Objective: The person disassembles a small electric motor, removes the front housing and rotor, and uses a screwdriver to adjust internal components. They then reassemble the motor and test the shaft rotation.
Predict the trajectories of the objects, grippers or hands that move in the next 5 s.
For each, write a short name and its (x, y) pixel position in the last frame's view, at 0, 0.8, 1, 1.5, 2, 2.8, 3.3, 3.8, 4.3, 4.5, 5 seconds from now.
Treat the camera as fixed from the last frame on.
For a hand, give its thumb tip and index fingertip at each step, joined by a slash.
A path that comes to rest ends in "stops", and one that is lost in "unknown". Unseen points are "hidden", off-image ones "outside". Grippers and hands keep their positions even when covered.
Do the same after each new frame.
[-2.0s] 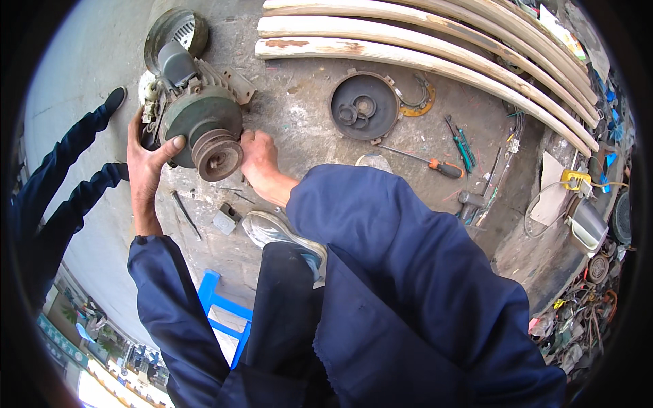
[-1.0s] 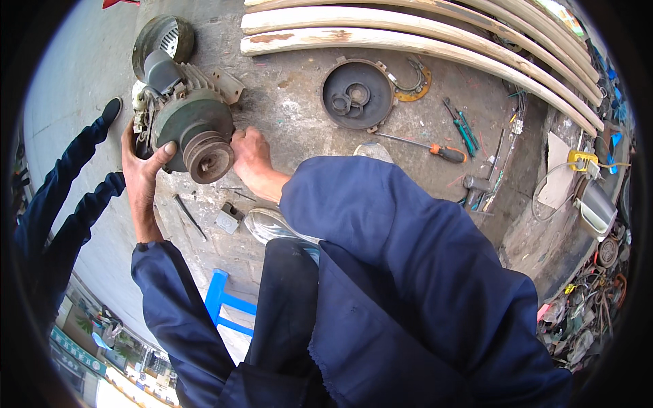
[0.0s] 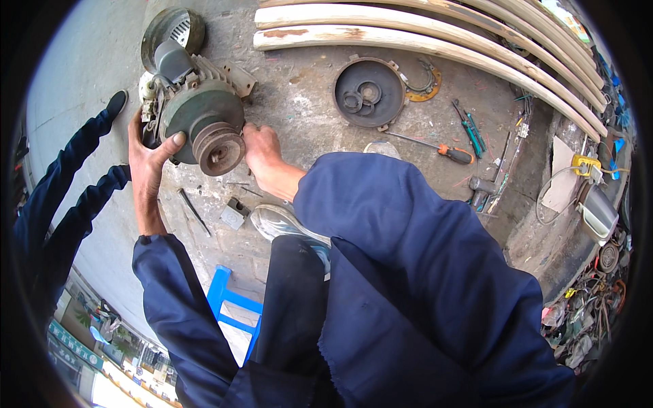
right hand: (250, 126)/(246, 137) (246, 130)/(245, 138) (247, 130)/(243, 140) (244, 127)/(241, 136) (244, 125)/(245, 133) (249, 125)/(245, 135) (245, 128)/(242, 140) (245, 125)/(246, 137) (295, 128)/(293, 141) (459, 174)/(456, 174) (480, 205)/(484, 204)

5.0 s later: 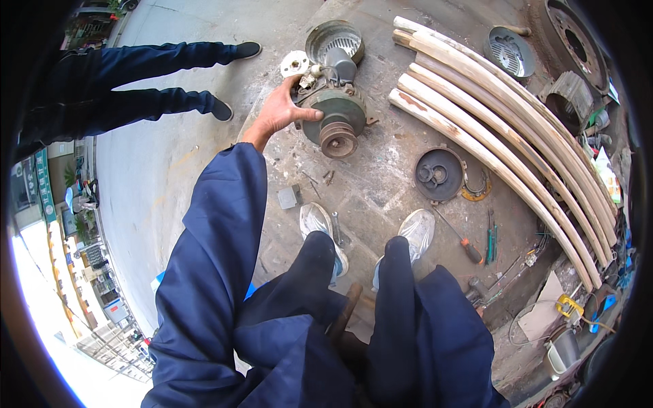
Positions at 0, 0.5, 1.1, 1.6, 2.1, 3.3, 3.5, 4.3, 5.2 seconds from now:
metal T-handle socket wrench: hidden hidden hidden (531, 224) (365, 267) (371, 215) (371, 216) (371, 211) (352, 231)
left hand: (320, 116)/(299, 76) (319, 109)/(301, 72) (326, 108)/(308, 72) (329, 114)/(310, 72) (299, 125)/(287, 117) (364, 170)/(372, 169) (362, 170)/(370, 170) (365, 174)/(372, 171) (368, 183)/(377, 184)
right hand: (469, 307)/(473, 309) (481, 306)/(485, 310) (555, 336)/(530, 320) (561, 298)/(543, 271) (410, 228)/(403, 233) (369, 222)/(379, 219) (370, 223)/(378, 219) (375, 224)/(381, 217) (381, 240)/(387, 240)

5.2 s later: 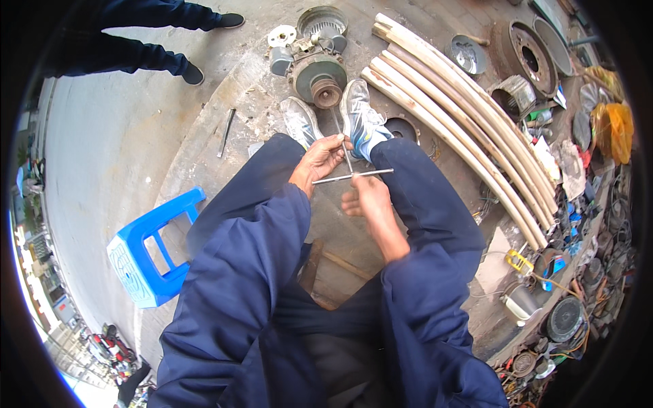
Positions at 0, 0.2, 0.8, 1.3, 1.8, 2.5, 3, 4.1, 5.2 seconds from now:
metal T-handle socket wrench: (345, 151) (352, 145) (353, 153) (355, 153) (356, 150) (358, 151) (360, 151) (360, 147) (364, 144)
left hand: (341, 135)/(347, 138) (351, 133)/(355, 137) (351, 140)/(357, 143) (354, 139)/(355, 142) (355, 135)/(355, 139) (358, 137)/(357, 140) (360, 133)/(359, 138) (362, 130)/(360, 134) (362, 125)/(360, 131)
right hand: (355, 177)/(357, 181) (363, 182)/(379, 176) (364, 175)/(355, 185) (367, 175)/(356, 190) (365, 171)/(355, 183) (365, 179)/(382, 178) (368, 179)/(388, 171) (369, 175)/(387, 161) (380, 177)/(400, 152)

